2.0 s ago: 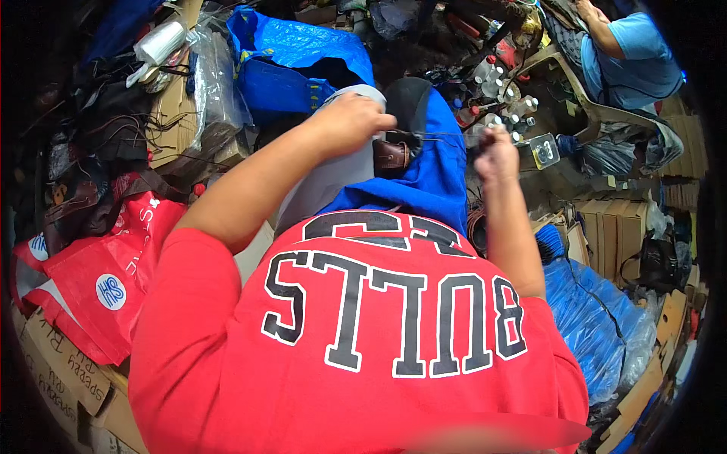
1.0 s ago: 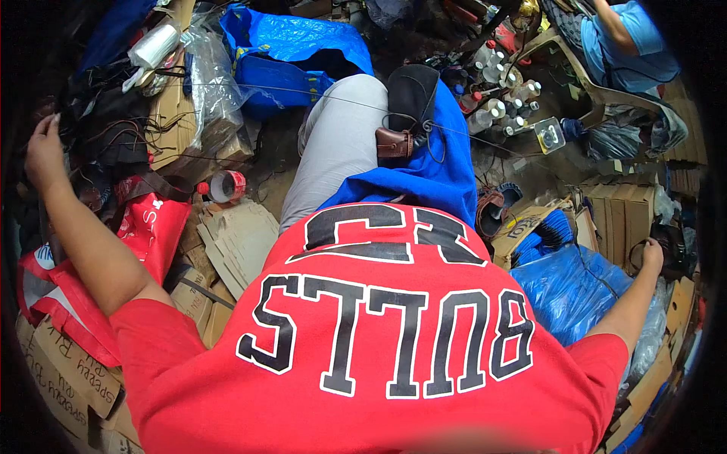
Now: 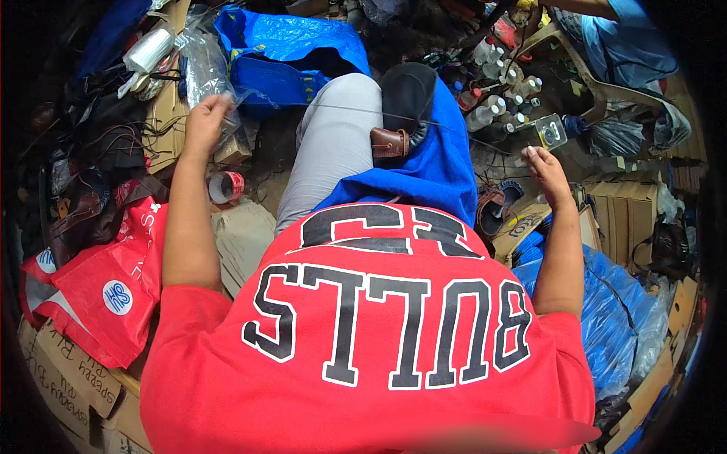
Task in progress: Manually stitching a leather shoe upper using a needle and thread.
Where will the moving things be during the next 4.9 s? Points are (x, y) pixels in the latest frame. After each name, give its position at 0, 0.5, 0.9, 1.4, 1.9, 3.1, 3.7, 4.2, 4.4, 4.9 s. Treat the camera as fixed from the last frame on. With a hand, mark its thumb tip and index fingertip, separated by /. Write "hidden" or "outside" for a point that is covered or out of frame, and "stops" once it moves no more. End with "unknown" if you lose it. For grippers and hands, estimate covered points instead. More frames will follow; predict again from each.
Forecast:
black and brown leather shoe: (403, 111) (409, 124) (407, 124) (410, 127) (410, 123) (407, 113) (415, 112) (418, 126) (414, 127) (411, 122)
dark stitching thread: (386, 115) (438, 130) (435, 128) (431, 131) hidden (416, 121) (411, 142) (346, 111) (445, 139) (434, 122)
steel sewing needle: hidden (437, 122) (430, 125) (427, 127) hidden hidden hidden hidden (451, 131) (436, 132)
left hand: (229, 97)/(232, 104) (425, 113)/(431, 92) (420, 121)/(422, 113) (416, 126)/(430, 121) (417, 109)/(438, 90) (359, 94)/(360, 83) (393, 143)/(408, 130) (440, 124)/(446, 99) (435, 119)/(439, 96) (425, 114)/(439, 109)
right hand: (527, 150)/(522, 154) (456, 123)/(450, 115) (443, 131)/(439, 125) (446, 140)/(436, 133) (436, 128)/(433, 122) (500, 138)/(501, 114) (426, 113)/(445, 103) (446, 146)/(460, 146) (466, 147)/(469, 146) (453, 143)/(446, 132)

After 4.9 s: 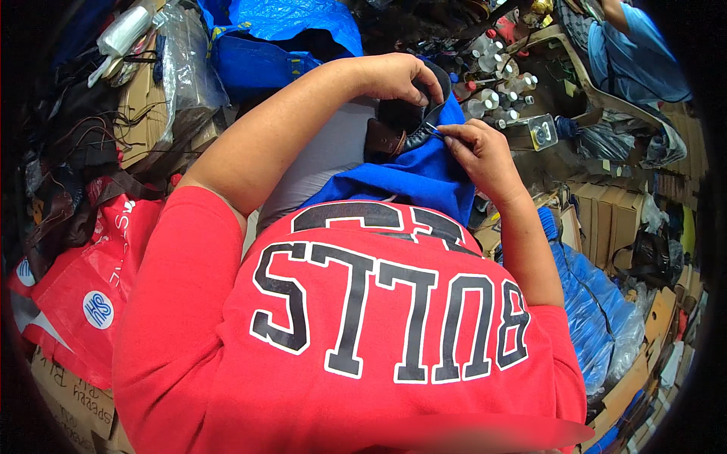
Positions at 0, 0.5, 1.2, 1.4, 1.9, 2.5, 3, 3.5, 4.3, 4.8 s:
dark stitching thread: (432, 118) (431, 116) (425, 103) (408, 108) (404, 104) (420, 124) (421, 125) (421, 122) (436, 133) (448, 139)
steel sewing needle: (433, 128) (431, 125) (429, 123) (427, 125) (427, 124) (428, 123) (425, 119) (427, 118) (444, 125) (450, 126)
left hand: (422, 107)/(437, 103) (420, 109)/(440, 104) (406, 91)/(428, 81) (376, 98)/(403, 89) (389, 119)/(393, 115) (395, 110)/(406, 109) (405, 112)/(412, 113) (407, 124)/(407, 114) (402, 116)/(405, 113) (430, 129)/(405, 115)
right hand: (450, 142)/(443, 130) (444, 136)/(438, 127) (441, 136)/(435, 124) (440, 147)/(432, 129) (438, 152)/(431, 128) (451, 133)/(434, 120) (441, 133)/(429, 120) (432, 127)/(429, 117) (451, 144)/(453, 144) (464, 151)/(467, 150)

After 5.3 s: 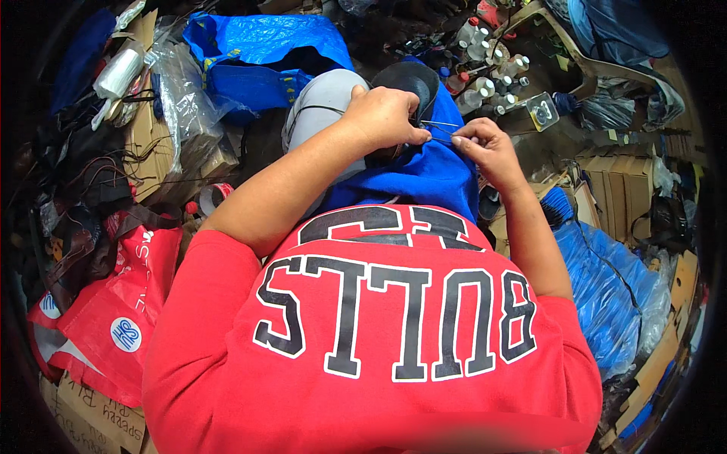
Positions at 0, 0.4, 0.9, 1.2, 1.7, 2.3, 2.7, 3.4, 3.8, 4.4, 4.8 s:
black and brown leather shoe: (409, 109) (405, 109) (398, 109) (398, 109) (398, 109) (398, 109) (398, 109) (400, 123) stops
dark stitching thread: (438, 136) (439, 111) (389, 112) (380, 110) (388, 113) (417, 118) (384, 111) (410, 134) (409, 136) (408, 143) (404, 139)
left hand: (426, 140)/(402, 121) (414, 125)/(401, 117) (302, 107)/(304, 105) (319, 45)/(327, 49) (126, 82)/(128, 70) (383, 137)/(387, 111) (226, 96)/(217, 112) (414, 121)/(412, 98) (416, 122)/(419, 114) (403, 126)/(420, 114) (400, 115)/(420, 103)
right hand: (456, 144)/(457, 139) (467, 102)/(468, 95) (484, 128)/(477, 123) (489, 52)/(472, 51) (580, 145)/(574, 133) (452, 136)/(453, 119) (525, 133)/(530, 146) (446, 120)/(442, 114) (435, 129)/(434, 122) (440, 132)/(435, 131) (436, 126)/(429, 121)

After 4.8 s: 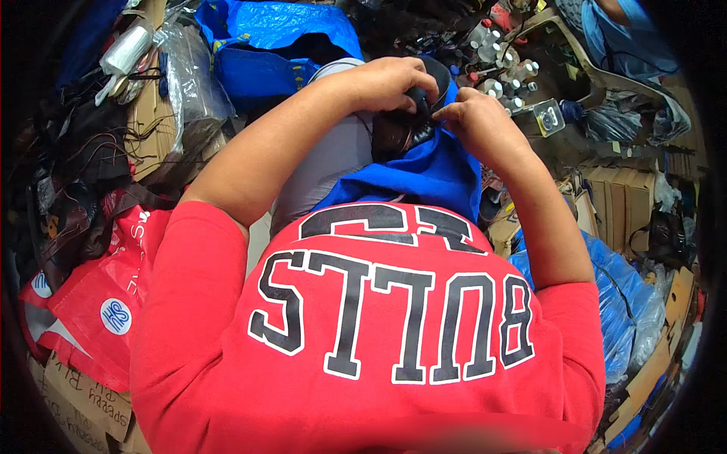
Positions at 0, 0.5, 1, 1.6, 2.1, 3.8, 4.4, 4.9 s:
black and brown leather shoe: (409, 113) (413, 102) (407, 103) (407, 103) (407, 103) (455, 162) (418, 136) (430, 131)
dark stitching thread: (411, 134) (427, 119) (391, 108) (407, 105) (409, 96) (362, 97) (409, 127) (423, 138)
left hand: (409, 110)/(430, 99) (413, 131)/(406, 118) (320, 103)/(299, 117) (326, 32)/(314, 64) (356, 107)/(356, 91) (433, 175)/(445, 153) (364, 136)/(368, 111) (416, 152)/(418, 132)
right hand: (445, 123)/(438, 118) (449, 119)/(445, 118) (479, 101)/(478, 106) (512, 95)/(507, 126) (499, 119)/(504, 91) (461, 176)/(476, 187) (441, 139)/(455, 147) (444, 134)/(464, 120)

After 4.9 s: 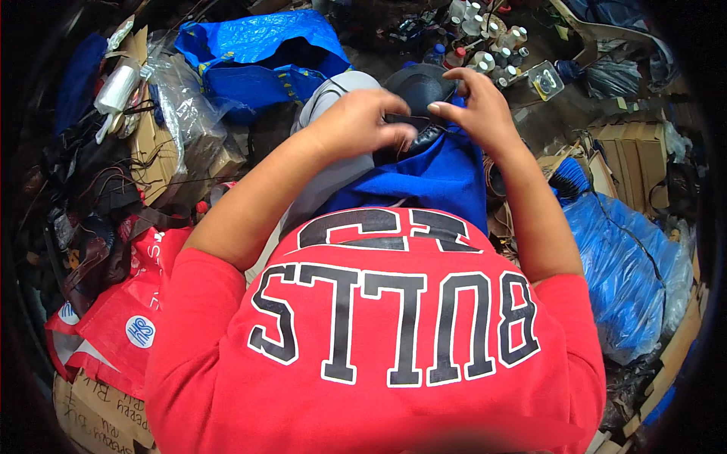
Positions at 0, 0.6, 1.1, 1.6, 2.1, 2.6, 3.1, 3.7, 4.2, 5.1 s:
dark stitching thread: (411, 117) (458, 135) (447, 125) (447, 118) (446, 117) (448, 117) (446, 114) (453, 116) (444, 111) (424, 114)
left hand: (406, 132)/(406, 112) (449, 113)/(450, 91) (436, 110)/(452, 102) (433, 113)/(456, 103) (431, 118)/(458, 104) (434, 116)/(453, 105) (432, 117)/(453, 107) (433, 121)/(460, 108) (424, 99)/(448, 84) (409, 119)/(422, 116)
right hand: (432, 109)/(451, 92) (467, 158)/(482, 165) (472, 137)/(462, 126) (466, 133)/(457, 124) (466, 140)/(458, 127) (467, 138)/(460, 131) (464, 136)/(458, 129) (465, 135)/(454, 126) (455, 132)/(451, 122) (469, 133)/(452, 122)

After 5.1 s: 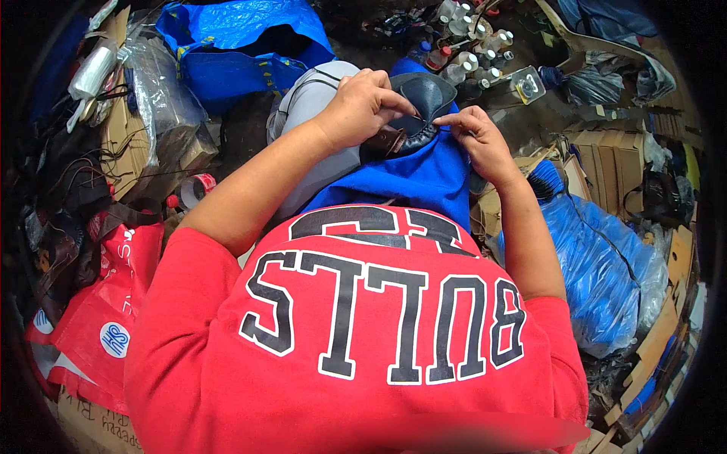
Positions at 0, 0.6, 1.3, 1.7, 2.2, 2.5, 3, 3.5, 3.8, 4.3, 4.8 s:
dark stitching thread: (411, 111) (416, 113) (424, 119) (426, 128) (442, 134) (458, 123) (422, 116) (411, 107) (412, 121) (405, 107) (414, 115)
steel sewing needle: (432, 123) (431, 121) (432, 119) (439, 122) (447, 125) (452, 128) hidden hidden hidden hidden hidden
left hand: (397, 116)/(410, 114) (400, 115)/(414, 112) (403, 120)/(412, 111) (411, 121)/(413, 114) (403, 117)/(408, 113) (407, 118)/(411, 115) (405, 118)/(406, 114) (280, 32)/(284, 37) (343, 77)/(343, 92) (63, 68)/(61, 68) (369, 109)/(361, 103)
right hand: (454, 133)/(438, 122) (451, 129)/(438, 122) (440, 132)/(433, 118) (436, 128)/(440, 124) (460, 147)/(462, 144) (485, 123)/(485, 123) (446, 127)/(441, 123) (535, 106)/(525, 106) (499, 121)/(483, 124) (609, 227)/(611, 223) (449, 140)/(454, 135)

